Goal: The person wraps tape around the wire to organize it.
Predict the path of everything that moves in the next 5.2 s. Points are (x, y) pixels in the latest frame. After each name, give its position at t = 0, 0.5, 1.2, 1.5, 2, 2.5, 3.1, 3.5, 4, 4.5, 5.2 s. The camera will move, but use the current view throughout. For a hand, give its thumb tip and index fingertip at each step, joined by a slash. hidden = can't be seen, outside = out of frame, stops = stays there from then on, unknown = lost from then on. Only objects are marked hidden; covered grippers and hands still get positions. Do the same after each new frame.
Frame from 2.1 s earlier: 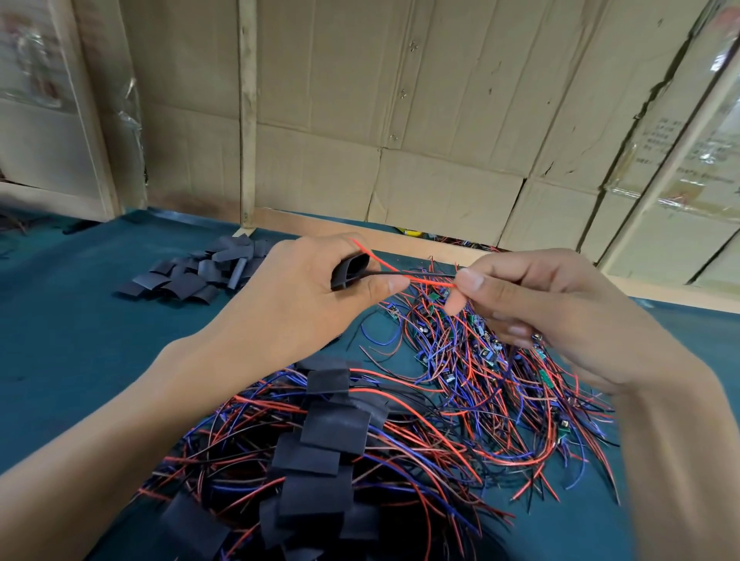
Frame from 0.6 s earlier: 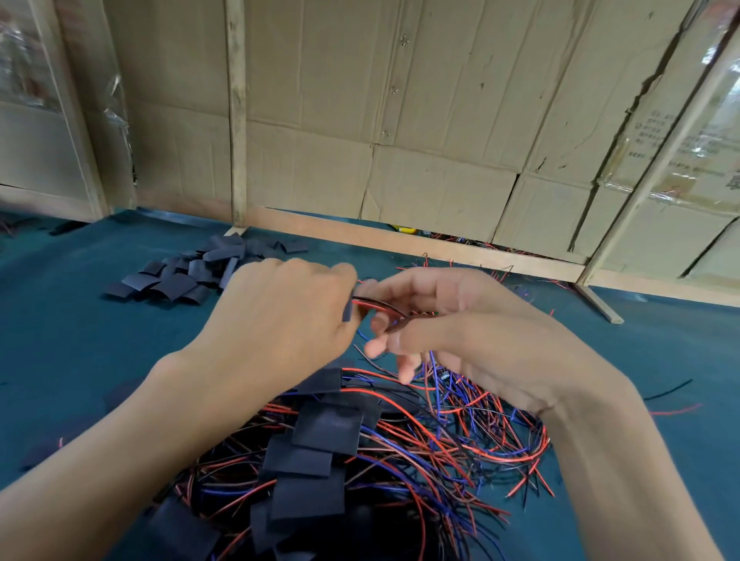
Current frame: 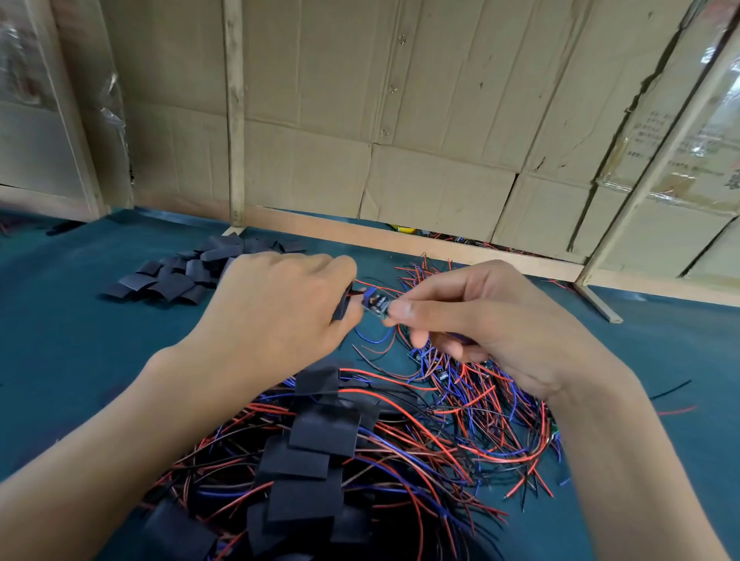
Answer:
black heat-shrink sleeve: (342, 305) (349, 311) (346, 350) (366, 371) stops
small circuit board with wires: (377, 303) (363, 315) (352, 347) (354, 376) (354, 376) hidden hidden hidden hidden hidden hidden
black heat-shrink sleeve: hidden hidden hidden hidden hidden (276, 339) (281, 337) (294, 318) (322, 275) (357, 265) (330, 262)
small circuit board with wires: hidden hidden hidden hidden hidden (480, 361) (550, 230) (548, 211) (487, 300) (490, 308) (455, 329)
left hand: (349, 295)/(318, 303) (373, 321)/(347, 311) (389, 363)/(337, 341) (375, 290)/(346, 314) (289, 319)/(296, 295) (302, 355)/(284, 350) (297, 351)/(293, 342) (321, 276)/(326, 249) (344, 271)/(348, 273) (407, 274)/(411, 293) (392, 236)/(359, 287)
right hand: (391, 314)/(390, 327) (380, 332)/(385, 348) (388, 366)/(396, 368) (502, 325)/(505, 323) (460, 355)/(466, 354) (471, 375)/(480, 359) (533, 233)/(544, 232) (530, 219)/(536, 214) (474, 227)/(445, 295) (459, 255)/(442, 297) (392, 303)/(380, 322)

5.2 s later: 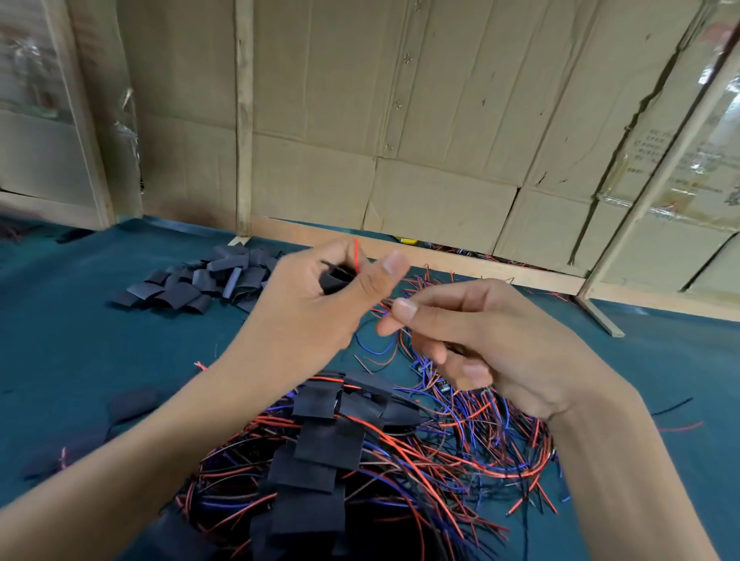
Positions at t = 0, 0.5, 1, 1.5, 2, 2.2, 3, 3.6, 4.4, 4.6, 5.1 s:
black heat-shrink sleeve: (336, 278) (343, 278) (352, 291) (362, 311) (351, 314) (347, 315) (334, 319) (342, 311) (351, 314) (355, 319) hidden
small circuit board with wires: (457, 345) (497, 295) (505, 296) (521, 286) (408, 325) (403, 345) (348, 312) (359, 310) (359, 312) (363, 318) (382, 322)
left hand: (397, 254)/(364, 302) (426, 315)/(371, 285) (440, 343)/(383, 296) (442, 359)/(392, 302) (360, 317)/(346, 321) (338, 282)/(313, 287) (362, 317)/(334, 309) (357, 323)/(350, 289) (365, 312)/(366, 277) (362, 321)/(373, 286) (348, 336)/(376, 304)
right hand: (396, 318)/(384, 337) (445, 296)/(445, 292) (426, 299)/(429, 302) (434, 294)/(448, 304) (367, 331)/(360, 325) (374, 355)/(367, 307) (361, 322)/(337, 296) (371, 324)/(363, 298) (366, 328)/(356, 312) (359, 337)/(358, 317) (368, 353)/(371, 359)

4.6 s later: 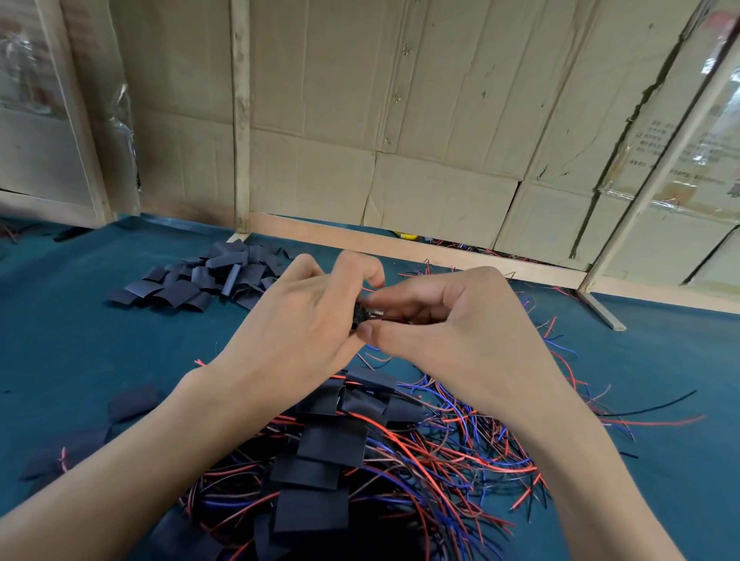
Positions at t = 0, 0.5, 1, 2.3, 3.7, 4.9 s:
black heat-shrink sleeve: (357, 315) hidden hidden (329, 376) stops
small circuit board with wires: (365, 313) (384, 318) hidden (329, 380) hidden hidden
black heat-shrink sleeve: hidden hidden hidden (305, 348) (432, 344) (393, 268)
small circuit board with wires: hidden hidden hidden (452, 252) (611, 183) (454, 227)
left hand: (364, 317)/(375, 281) (350, 332)/(378, 300) (416, 374)/(386, 353) (313, 356)/(320, 350) (452, 353)/(458, 229) (422, 273)/(371, 178)
right hand: (361, 333)/(361, 313) (371, 349)/(374, 356) (545, 290)/(540, 302) (459, 255)/(448, 264) (591, 202)/(583, 176) (448, 246)/(456, 240)

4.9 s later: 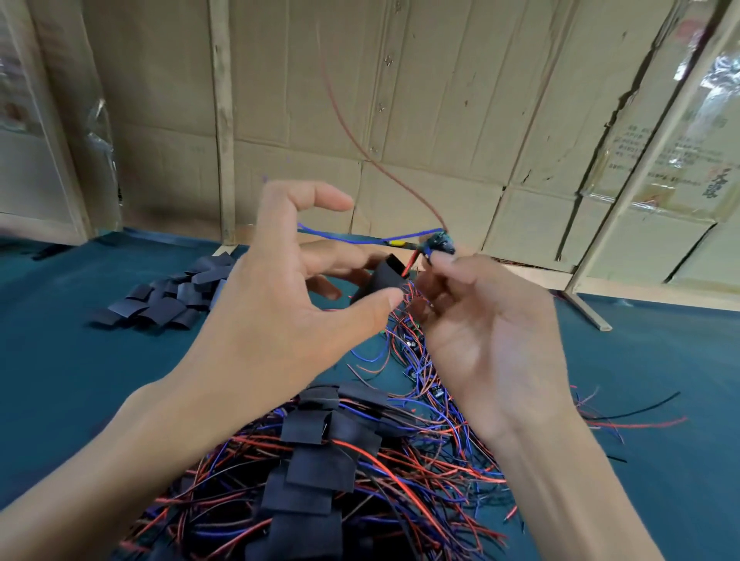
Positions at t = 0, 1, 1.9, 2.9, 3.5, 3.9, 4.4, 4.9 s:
black heat-shrink sleeve: (380, 282) (355, 289) (366, 306) (338, 438) stops
small circuit board with wires: (438, 244) (392, 278) (395, 296) (335, 439) (335, 439) (335, 439) hidden hidden
black heat-shrink sleeve: hidden hidden hidden hidden (245, 339) (251, 346) (254, 318) (411, 320)
small circuit board with wires: hidden hidden hidden hidden hidden (474, 347) (515, 272) (519, 226)
left hand: (407, 298)/(353, 205) (381, 317)/(366, 249) (396, 332)/(383, 257) (342, 323)/(334, 301) (266, 352)/(253, 348) (259, 361)/(261, 343) (262, 335)/(265, 294) (415, 358)/(423, 300)
right hand: (432, 267)/(439, 262) (392, 301)/(385, 289) (395, 302)/(398, 295) (460, 350)/(455, 331) (458, 334)/(469, 342) (459, 338)/(461, 336) (514, 280)/(505, 273) (512, 223)/(503, 222)

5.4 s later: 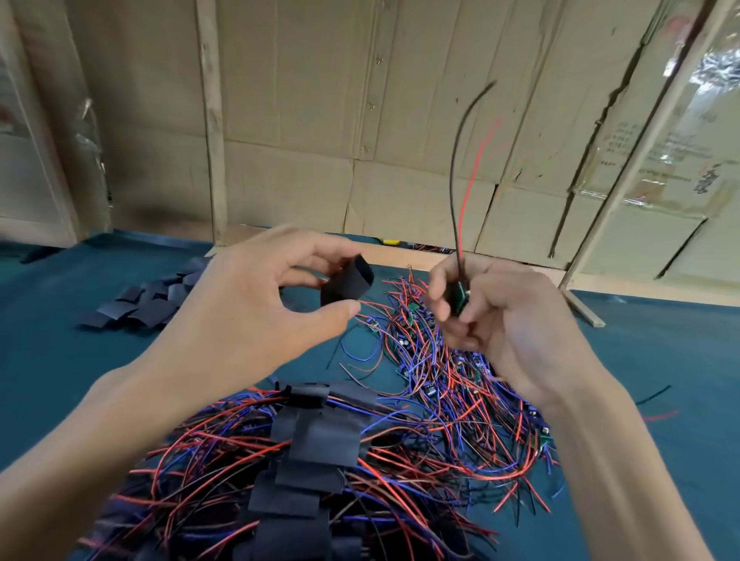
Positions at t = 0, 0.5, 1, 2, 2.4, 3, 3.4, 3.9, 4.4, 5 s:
black heat-shrink sleeve: (347, 283) (316, 283) (311, 270) (335, 298) (349, 309) (351, 308) (335, 357) (346, 405) stops
small circuit board with wires: (458, 296) (451, 319) (485, 287) (445, 312) (384, 302) (376, 298) (358, 353) (346, 405) stops
black heat-shrink sleeve: hidden hidden hidden hidden hidden hidden hidden hidden (237, 336) (237, 283)
small circuit board with wires: hidden hidden hidden hidden hidden hidden hidden hidden (498, 345) (522, 321)
left hand: (363, 313)/(372, 252) (322, 305)/(333, 253) (317, 297)/(326, 244) (341, 322)/(362, 265) (349, 338)/(378, 271) (353, 339)/(380, 269) (351, 388)/(374, 324) (245, 335)/(239, 306) (240, 348)/(241, 342) (241, 304)/(244, 266)
right hand: (469, 315)/(439, 303) (421, 289)/(415, 328) (446, 276)/(434, 279) (391, 306)/(377, 287) (399, 312)/(400, 232) (378, 310)/(399, 272) (382, 352)/(368, 347) (476, 350)/(472, 342) (500, 360)/(489, 343) (523, 324)/(520, 317)

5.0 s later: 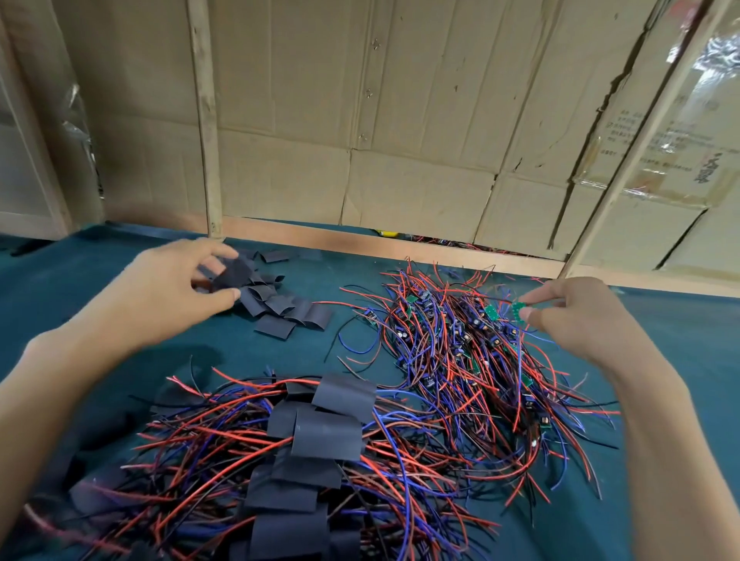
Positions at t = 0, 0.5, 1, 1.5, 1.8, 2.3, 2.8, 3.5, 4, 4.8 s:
black heat-shrink sleeve: (231, 275) (333, 285) (365, 304) (358, 309) (366, 307) (368, 310) (367, 293) (358, 304) (352, 309) (321, 411)
small circuit board with wires: (521, 312) (568, 205) (539, 201) (560, 191) (538, 208) (527, 214) (397, 256) (393, 298) (380, 295) (321, 412)
left hand: (236, 296)/(239, 258) (330, 312)/(343, 275) (359, 334)/(379, 286) (353, 335)/(374, 290) (360, 335)/(381, 283) (362, 339)/(386, 286) (374, 324)/(380, 276) (360, 328)/(379, 287) (353, 334)/(377, 298) (327, 316)/(317, 318)
right hand: (523, 315)/(519, 308) (577, 212)/(562, 209) (551, 208)/(535, 204) (574, 204)/(574, 197) (551, 216)/(539, 210) (542, 220)/(528, 216) (391, 282)/(416, 237) (408, 293)/(392, 283) (391, 302)/(432, 270) (512, 298)/(501, 291)

